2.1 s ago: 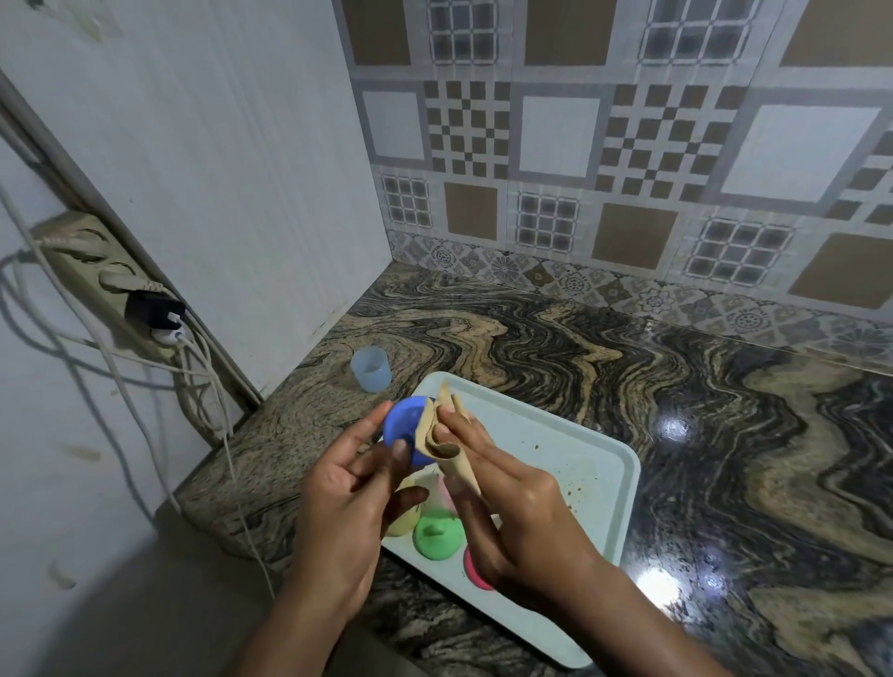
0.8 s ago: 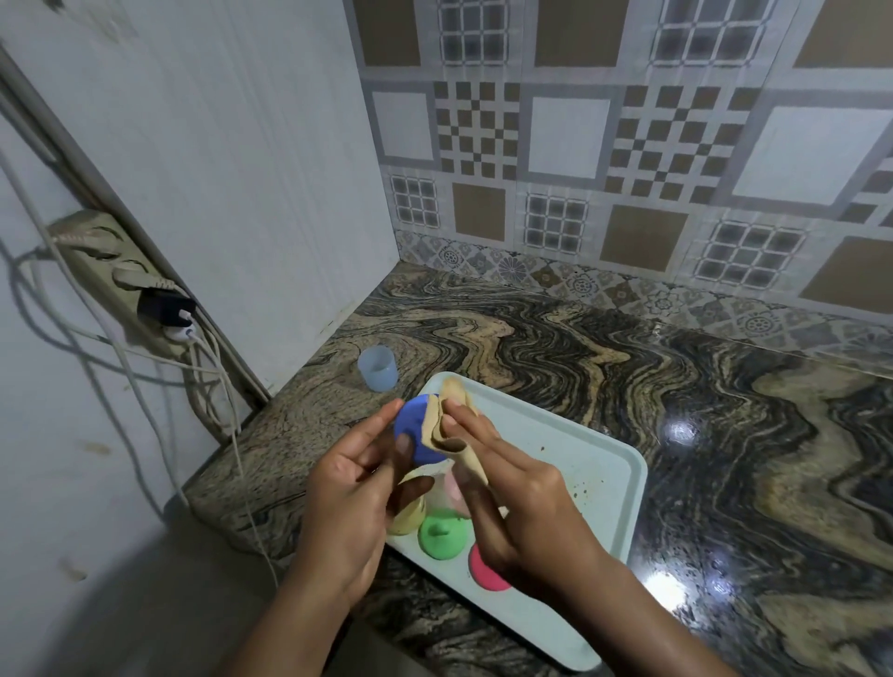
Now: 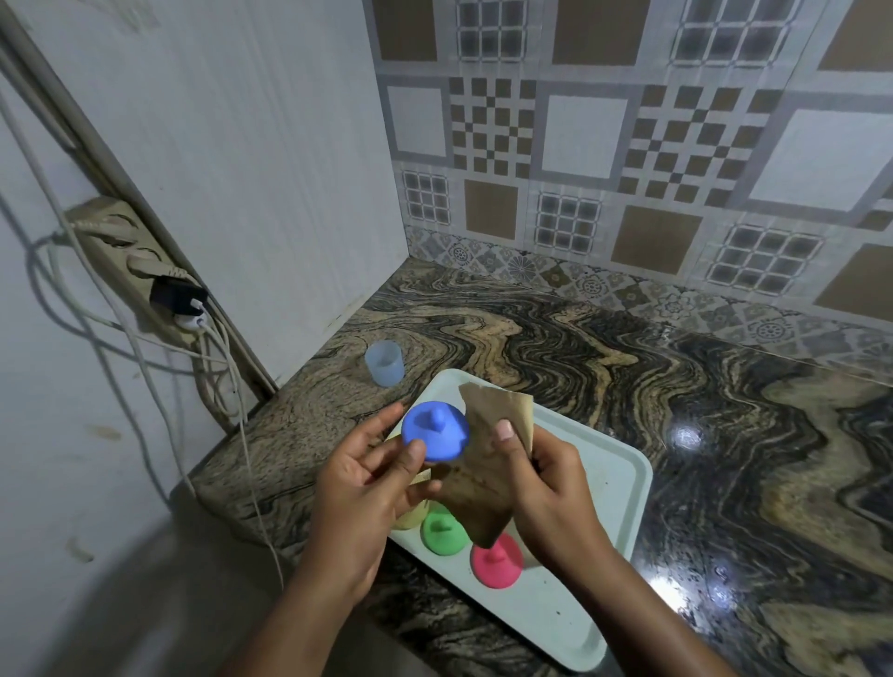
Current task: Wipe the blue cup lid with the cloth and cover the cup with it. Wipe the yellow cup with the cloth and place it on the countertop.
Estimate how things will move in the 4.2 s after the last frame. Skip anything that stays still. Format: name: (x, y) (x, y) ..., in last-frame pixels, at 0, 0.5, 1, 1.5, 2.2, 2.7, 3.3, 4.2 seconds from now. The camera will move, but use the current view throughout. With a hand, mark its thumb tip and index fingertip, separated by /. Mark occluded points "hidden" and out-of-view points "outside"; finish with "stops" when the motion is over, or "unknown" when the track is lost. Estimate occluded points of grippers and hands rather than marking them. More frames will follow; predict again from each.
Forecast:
blue cup lid: (435, 431) (437, 441) (429, 435) (396, 467) (370, 333) (382, 339) (385, 339) (369, 346)
tan cloth: (484, 461) (465, 436) (470, 476) (441, 504) (408, 312) (413, 324) (420, 320) (436, 438)
left hand: (424, 452)/(408, 407) (416, 447)/(422, 409) (402, 441)/(409, 414) (404, 462)/(402, 448) (372, 328)/(374, 325) (381, 343)/(382, 340) (392, 355)/(382, 337) (406, 518)/(407, 485)
right hand: (500, 422)/(484, 455) (476, 458)/(465, 412) (487, 425)/(466, 459) (448, 462)/(421, 470) (404, 311)/(408, 335) (409, 327)/(413, 340) (417, 318)/(420, 339) (440, 408)/(436, 439)

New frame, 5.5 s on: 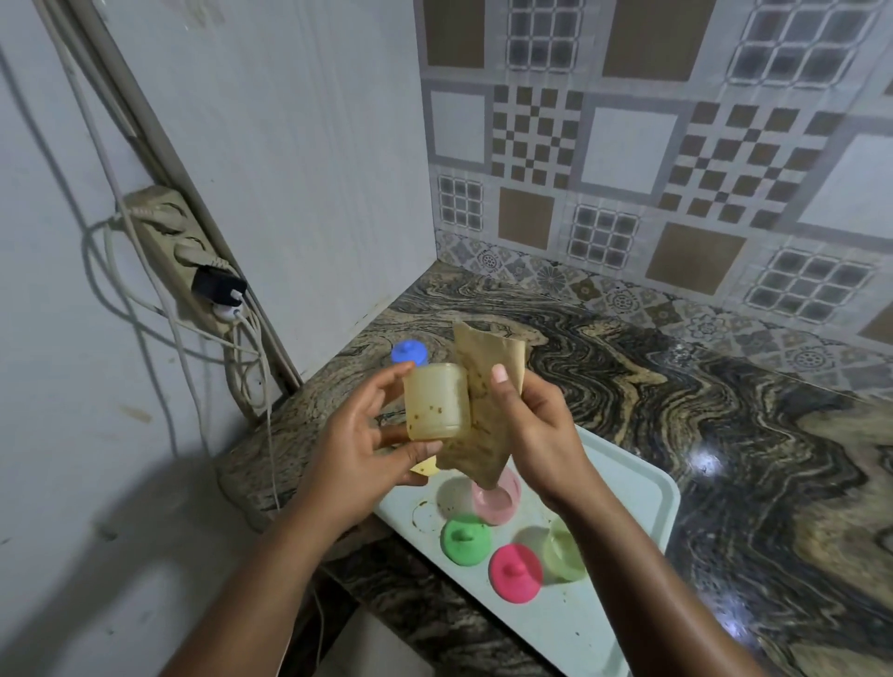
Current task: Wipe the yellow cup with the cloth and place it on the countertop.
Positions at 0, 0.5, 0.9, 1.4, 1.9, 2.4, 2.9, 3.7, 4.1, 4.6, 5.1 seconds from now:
tan cloth: (484, 402) (439, 431) (501, 424) (475, 373) (444, 425) (515, 409) (424, 385) (507, 365) (437, 386) (470, 453) (466, 350)
yellow cup: (437, 401) (408, 379) (412, 393) (442, 404) (419, 377) (419, 390) (424, 391) (432, 393) (420, 384) (404, 372) (435, 393)
left hand: (440, 449)/(419, 367) (418, 425)/(394, 363) (419, 436)/(385, 358) (441, 450)/(420, 365) (418, 434)/(397, 364) (419, 436)/(391, 362) (427, 440)/(411, 376) (428, 440)/(399, 365) (430, 426)/(402, 358) (411, 412)/(374, 343) (430, 436)/(409, 353)
right hand: (491, 365)/(471, 397) (455, 443)/(432, 403) (532, 398)/(499, 415) (478, 371)/(467, 408) (475, 455)/(445, 421) (558, 362)/(513, 374) (446, 416)/(423, 368) (523, 351)/(507, 397) (453, 397)/(429, 361) (488, 429)/(458, 447) (471, 358)/(440, 347)

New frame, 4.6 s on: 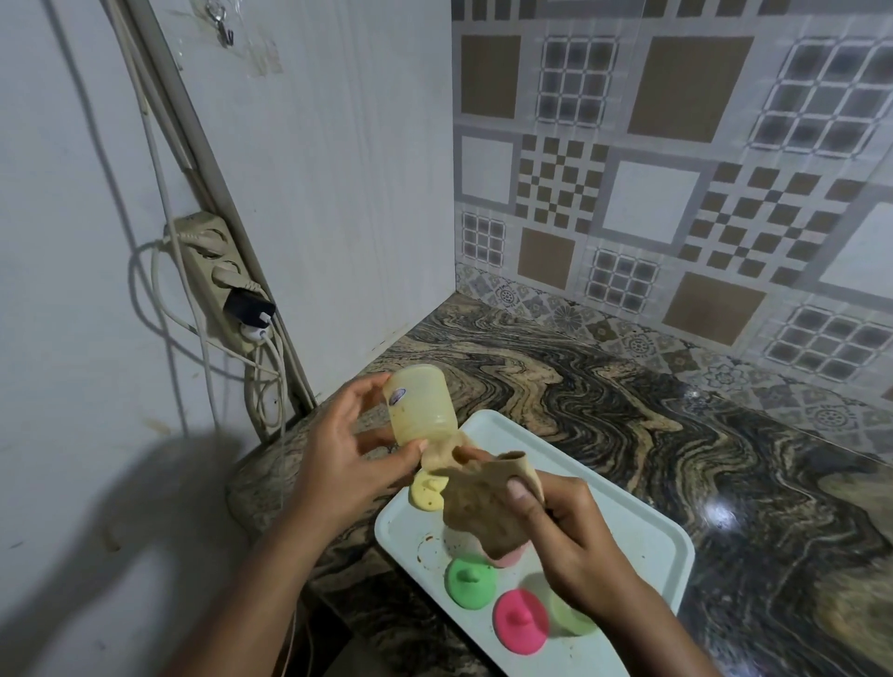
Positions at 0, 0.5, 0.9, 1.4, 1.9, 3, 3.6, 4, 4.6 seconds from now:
tan cloth: (486, 496) (488, 392) (446, 422) (513, 488) (462, 427) (545, 456) (494, 506) (537, 517) (474, 471)
yellow cup: (421, 405) (450, 429) (438, 421) (423, 410) hidden (459, 459) (445, 441) (442, 457) (450, 462)
left hand: (430, 448)/(397, 377) (446, 473)/(430, 389) (437, 475)/(415, 399) (429, 458)/(403, 379) (465, 468)/(448, 401) (461, 505)/(439, 422) (453, 493)/(421, 418) (445, 502)/(418, 423) (463, 518)/(442, 437)
right hand: (506, 472)/(474, 488) (493, 401)/(463, 386) (468, 443)/(447, 406) (535, 463)/(504, 477) (479, 438)/(465, 397) (558, 452)/(550, 485) (518, 508)/(484, 485) (559, 495)/(547, 543) (497, 488)/(481, 445)

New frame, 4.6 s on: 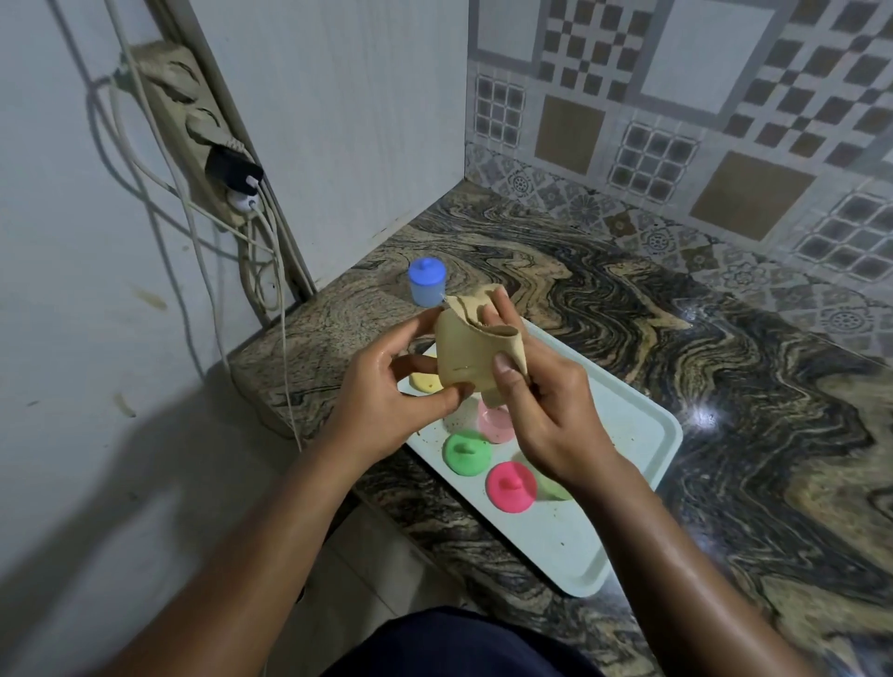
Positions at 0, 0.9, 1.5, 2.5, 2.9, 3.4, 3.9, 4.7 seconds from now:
tan cloth: (476, 342) (530, 314) (464, 332) (488, 382) (550, 314) (468, 320) (547, 341) (501, 369)
yellow cup: (452, 334) (465, 341) hidden (447, 303) (451, 317) (436, 299) (459, 330) (459, 299)
left hand: (462, 389)/(444, 309) (464, 383)/(438, 300) (451, 377)/(433, 305) (446, 350)/(422, 280) (463, 360)/(426, 277) (460, 351)/(425, 276) (467, 378)/(443, 286) (462, 353)/(434, 268)
right hand: (499, 359)/(485, 317) (536, 324)/(503, 293) (496, 371)/(476, 327) (508, 375)/(477, 373) (571, 308)/(549, 359) (490, 350)/(466, 319) (577, 315)/(555, 378) (520, 382)/(486, 359)

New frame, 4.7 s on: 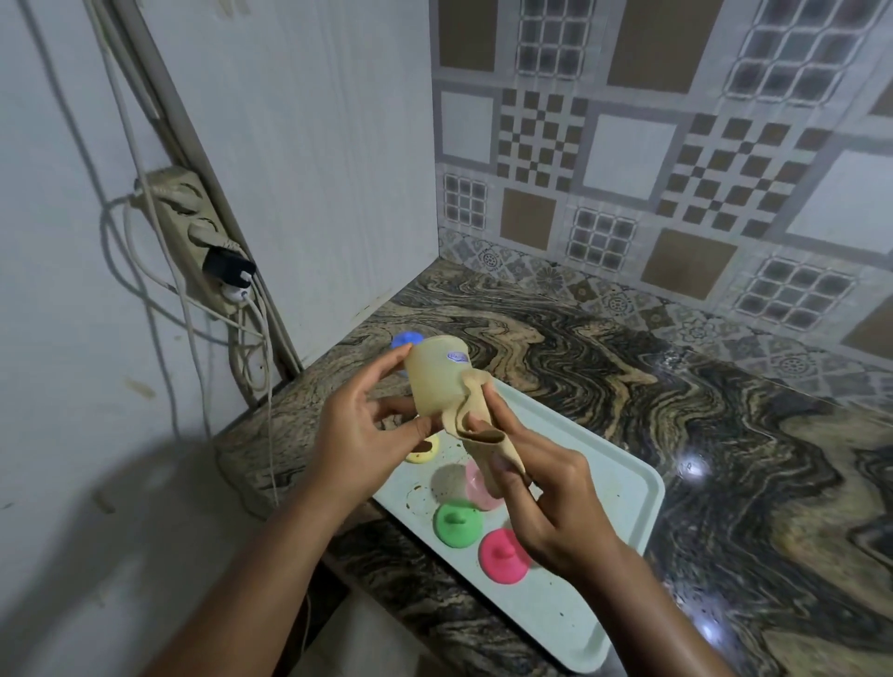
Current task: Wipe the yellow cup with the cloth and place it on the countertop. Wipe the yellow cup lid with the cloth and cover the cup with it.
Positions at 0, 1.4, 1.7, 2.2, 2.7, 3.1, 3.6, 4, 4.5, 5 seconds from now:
tan cloth: (481, 436) (510, 362) (458, 385) (521, 431) (445, 381) (488, 440) (496, 439) (503, 375) (501, 343) (511, 349)
yellow cup: (440, 373) (467, 394) (451, 387) (427, 376) (422, 372) (418, 370) (448, 374) (452, 339) (469, 311) (470, 305)
left hand: (446, 423)/(415, 346) (462, 439)/(442, 362) (447, 425)/(420, 350) (431, 424)/(407, 345) (455, 425)/(422, 357) (426, 416)/(397, 342) (429, 392)/(433, 383) (452, 357)/(454, 354) (460, 330)/(467, 334) (474, 337)/(474, 327)
right hand: (500, 447)/(468, 427) (514, 378)/(481, 359) (487, 412)/(466, 399) (551, 399)/(532, 450) (463, 408)/(443, 376) (506, 422)/(486, 448) (507, 395)/(480, 425) (512, 334)/(497, 363) (503, 314)/(492, 336) (515, 316)/(500, 346)

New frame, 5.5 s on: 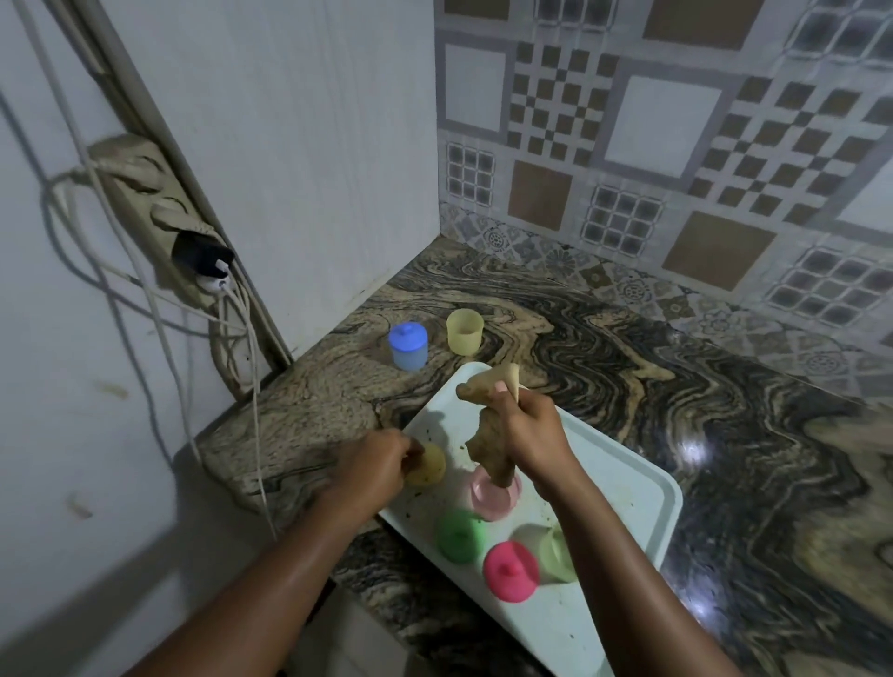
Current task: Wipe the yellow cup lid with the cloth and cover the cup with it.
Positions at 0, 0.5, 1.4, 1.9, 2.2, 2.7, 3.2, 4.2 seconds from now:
tan cloth: (491, 419) (484, 416) (475, 403) (481, 455) (470, 426) (490, 459) (474, 417) (477, 443)
yellow cup lid: (424, 465) (440, 420) (446, 428) (440, 422) (432, 429) (442, 416) (460, 461) (437, 418)
left hand: (399, 460)/(422, 440) (431, 426)/(427, 417) (430, 445)/(444, 424) (429, 427)/(432, 393) (452, 470)/(442, 394) (432, 439)/(432, 388) (431, 446)/(446, 412) (424, 440)/(425, 392)
right hand: (496, 381)/(466, 396) (484, 399)/(478, 441) (487, 443)/(474, 396) (492, 449)/(460, 463) (488, 452)/(469, 412) (505, 444)/(474, 469) (501, 454)/(480, 408) (490, 467)/(472, 418)

